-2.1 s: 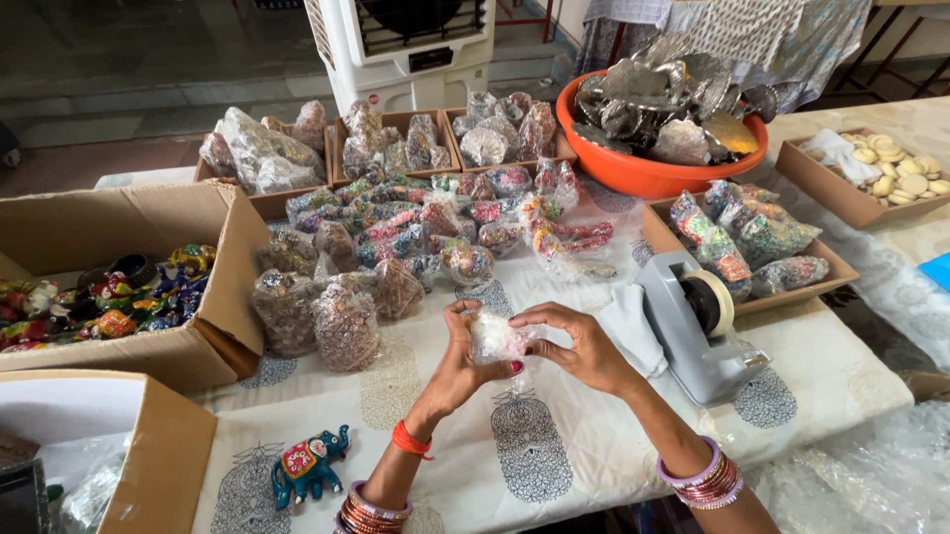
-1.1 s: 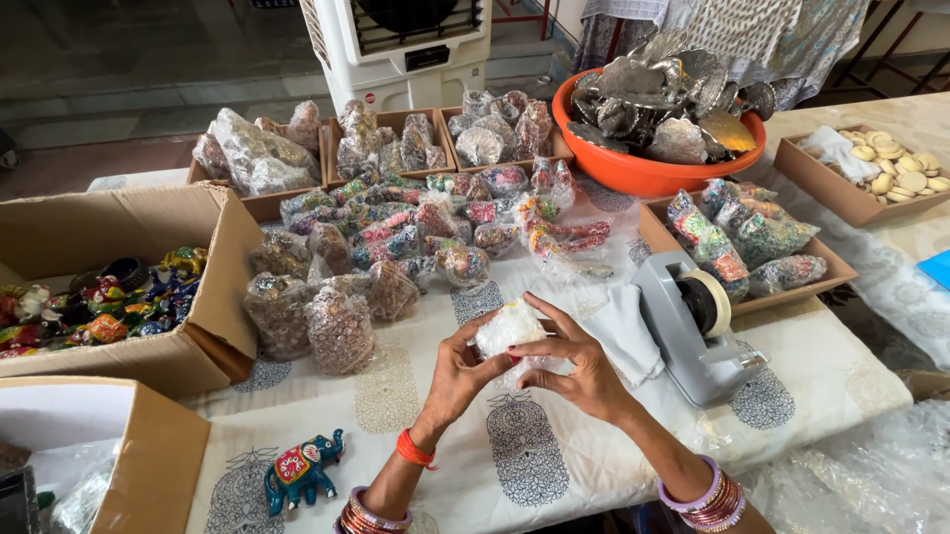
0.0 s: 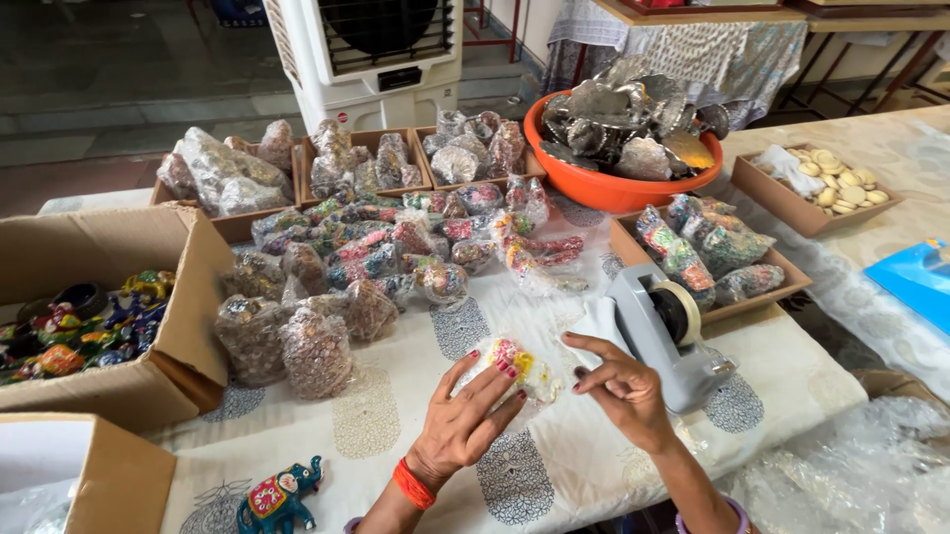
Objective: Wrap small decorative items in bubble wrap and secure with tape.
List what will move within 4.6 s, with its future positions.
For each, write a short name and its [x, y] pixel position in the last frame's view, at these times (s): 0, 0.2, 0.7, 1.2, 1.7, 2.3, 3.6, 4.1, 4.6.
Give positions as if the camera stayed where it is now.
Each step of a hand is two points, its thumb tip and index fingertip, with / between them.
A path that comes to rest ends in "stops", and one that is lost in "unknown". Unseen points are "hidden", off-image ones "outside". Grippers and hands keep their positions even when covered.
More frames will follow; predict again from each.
bubble-wrapped white figurine: [512, 369] [517, 366] [481, 356] [483, 363] [484, 364] [475, 356] stops
strip of clear tape: hidden hidden [703, 346] [707, 342] [713, 369] [710, 387] [504, 387] [499, 373] [507, 369]
left hand: [509, 409]/[518, 394] [521, 405]/[531, 391] [491, 380]/[466, 351] [490, 381]/[466, 356] [489, 381]/[466, 356] [481, 374]/[461, 355] [487, 368]/[463, 353] [493, 372]/[467, 353] [495, 368]/[468, 353]
right hand: [582, 384]/[582, 391] [664, 363]/[666, 339] [728, 364]/[719, 343] [729, 351]/[722, 337] [734, 382]/[722, 382] [730, 392]/[722, 389] [520, 400]/[507, 389] [517, 385]/[504, 370] [532, 382]/[516, 373]

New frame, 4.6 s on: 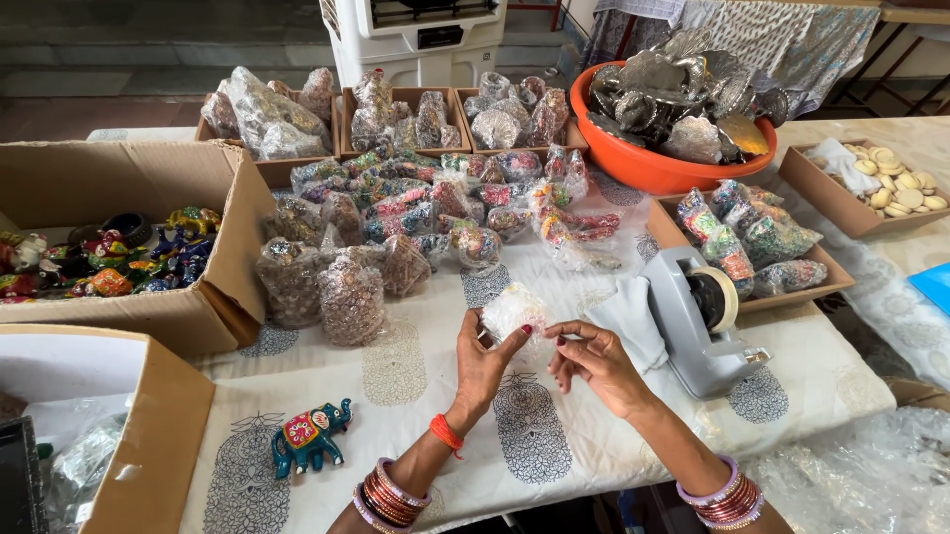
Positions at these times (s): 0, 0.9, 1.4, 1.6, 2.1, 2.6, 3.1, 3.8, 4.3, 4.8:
bubble-wrapped white figurine: [515, 314] [521, 315] [526, 317] [532, 319] [546, 328] [521, 324] [484, 331] [503, 288] stops
left hand: [527, 330]/[501, 314] [528, 332]/[509, 317] [534, 337]/[513, 323] [538, 338]/[518, 321] [556, 362]/[529, 319] [505, 316]/[509, 302] [475, 315]/[516, 327] [481, 308]/[475, 288] [500, 331]/[510, 318] [496, 343]/[521, 326]
right hand: [563, 347]/[547, 337] [549, 345]/[540, 329] [551, 349]/[543, 328] [551, 352]/[556, 308] [561, 348]/[572, 306] [596, 308]/[581, 296] [526, 349]/[535, 276] [528, 304]/[542, 258] [557, 289]/[516, 274] [523, 303]/[503, 268]

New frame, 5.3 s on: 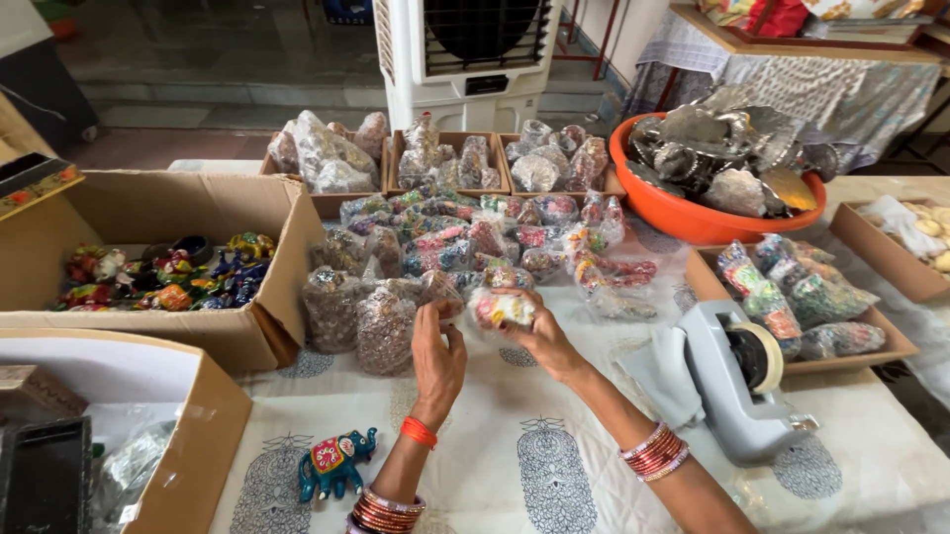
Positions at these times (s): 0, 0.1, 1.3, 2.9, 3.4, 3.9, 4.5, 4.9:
teal painted elephant figurine: [335, 461] [335, 461] [335, 461] [335, 461] [379, 458] [489, 409] [538, 388] [533, 385]
white wiping cloth: [662, 378] [662, 378] [662, 378] [662, 378] [662, 378] [662, 378] [662, 378] [635, 366]
left hand: [447, 328]/[451, 304] [452, 325]/[455, 299] [494, 360]/[485, 311] [369, 444]/[339, 413] [403, 461]/[366, 451] [481, 370]/[517, 388] [527, 349]/[554, 373] [512, 349]/[538, 364]
right hand: [497, 325]/[496, 290] [490, 322]/[488, 284] [508, 311]/[519, 276] unknown

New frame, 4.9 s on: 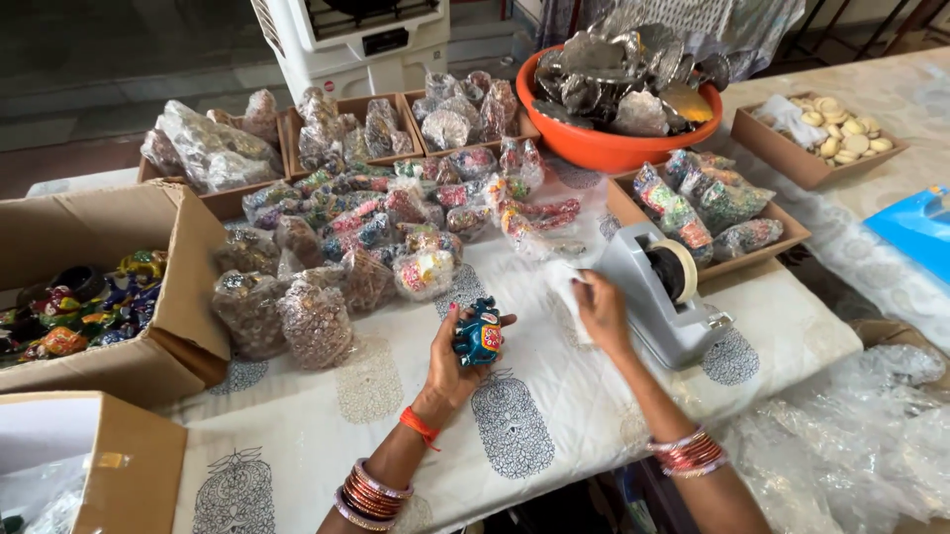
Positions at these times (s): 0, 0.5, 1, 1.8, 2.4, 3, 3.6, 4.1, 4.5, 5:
teal painted elephant figurine: [478, 334] [449, 313] [448, 318] [423, 313] [401, 300] [437, 311] [472, 321] [477, 329] [462, 318] [442, 302]
white wiping cloth: [570, 294] [443, 263] [437, 267] [441, 282] [420, 297] [439, 294] [477, 264] [480, 273] [443, 300] [437, 303]
left hand: [450, 304]/[479, 313] [430, 303]/[445, 284] [425, 297]/[448, 286] [403, 279]/[431, 274] [376, 281]/[413, 277] [415, 296]/[440, 275] [450, 305]/[472, 290] [457, 312]/[475, 298] [420, 297]/[442, 280] [411, 297]/[431, 278]
right hand: [577, 284]/[576, 273] [453, 280]/[445, 253] [445, 281]/[433, 245] [447, 318]/[439, 281] [428, 333]/[420, 292] [438, 319]/[441, 267] [480, 283]/[484, 247] [481, 291]/[488, 253] [450, 324]/[439, 279] [442, 325]/[443, 276]

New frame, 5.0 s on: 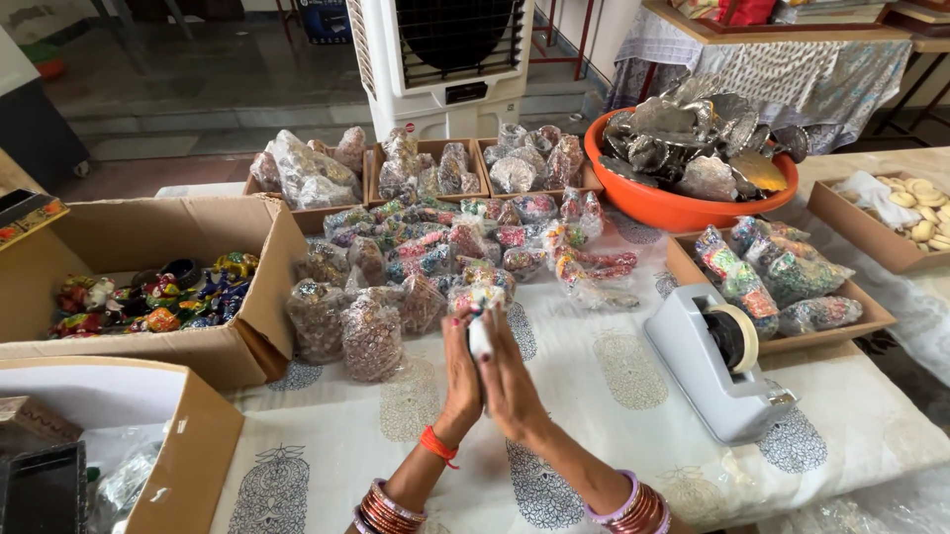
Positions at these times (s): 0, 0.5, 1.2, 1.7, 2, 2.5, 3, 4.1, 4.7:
teal painted elephant figurine: [484, 338] [467, 320] [504, 358] [463, 330] [503, 348] [504, 356] [511, 360] [500, 362] [515, 358]
white wiping cloth: [479, 337] [475, 336] [517, 318] [473, 367] [519, 320] [517, 332] [519, 324] [506, 318] [522, 312]
left hand: [455, 329]/[476, 314] [448, 325]/[470, 312] [479, 335]/[512, 330] [451, 315]/[454, 305] [494, 335]/[490, 315] [495, 336]/[502, 330] [499, 343]/[500, 335] [504, 357]/[496, 342] [501, 353]/[506, 334]
right hand: [482, 359]/[488, 312] [474, 363]/[482, 316] [534, 321]/[509, 329] [481, 363]/[489, 318] [539, 324]/[512, 319] [537, 321]/[502, 312] [533, 327]/[519, 302] [517, 333]/[511, 307] [547, 330]/[516, 311]

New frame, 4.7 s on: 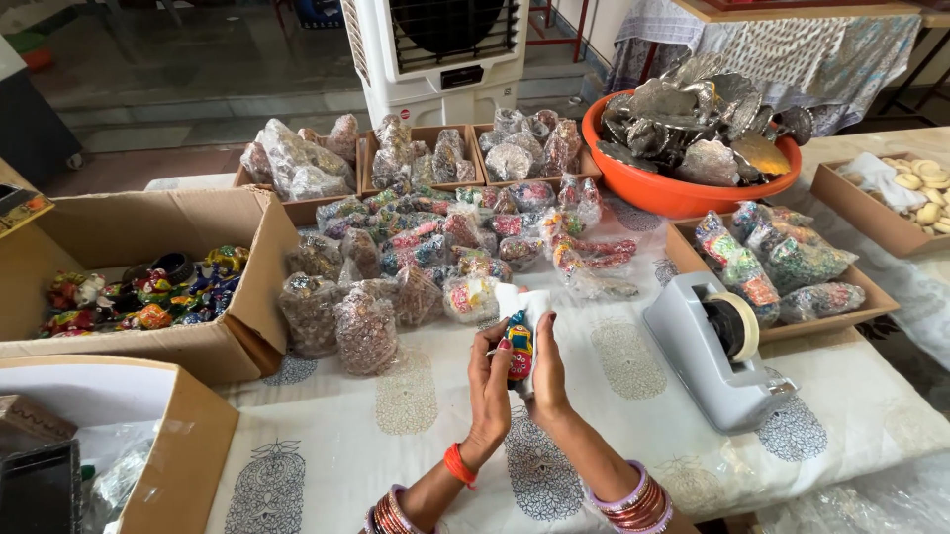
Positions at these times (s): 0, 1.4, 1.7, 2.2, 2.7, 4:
teal painted elephant figurine: [517, 350] [455, 323] [511, 343] [504, 342] [512, 339] [491, 333]
white wiping cloth: [524, 304] [475, 363] [527, 305] [515, 313] stops
left hand: [502, 346]/[508, 327] [447, 323]/[450, 306] [508, 344]/[506, 321] [501, 347]/[492, 323] [517, 352]/[508, 324] [491, 337]/[479, 313]
right hand: [549, 322]/[518, 303] [480, 376]/[479, 328] [545, 315]/[511, 307] [531, 333]/[488, 331] [533, 337]/[501, 329] [533, 338]/[504, 320]

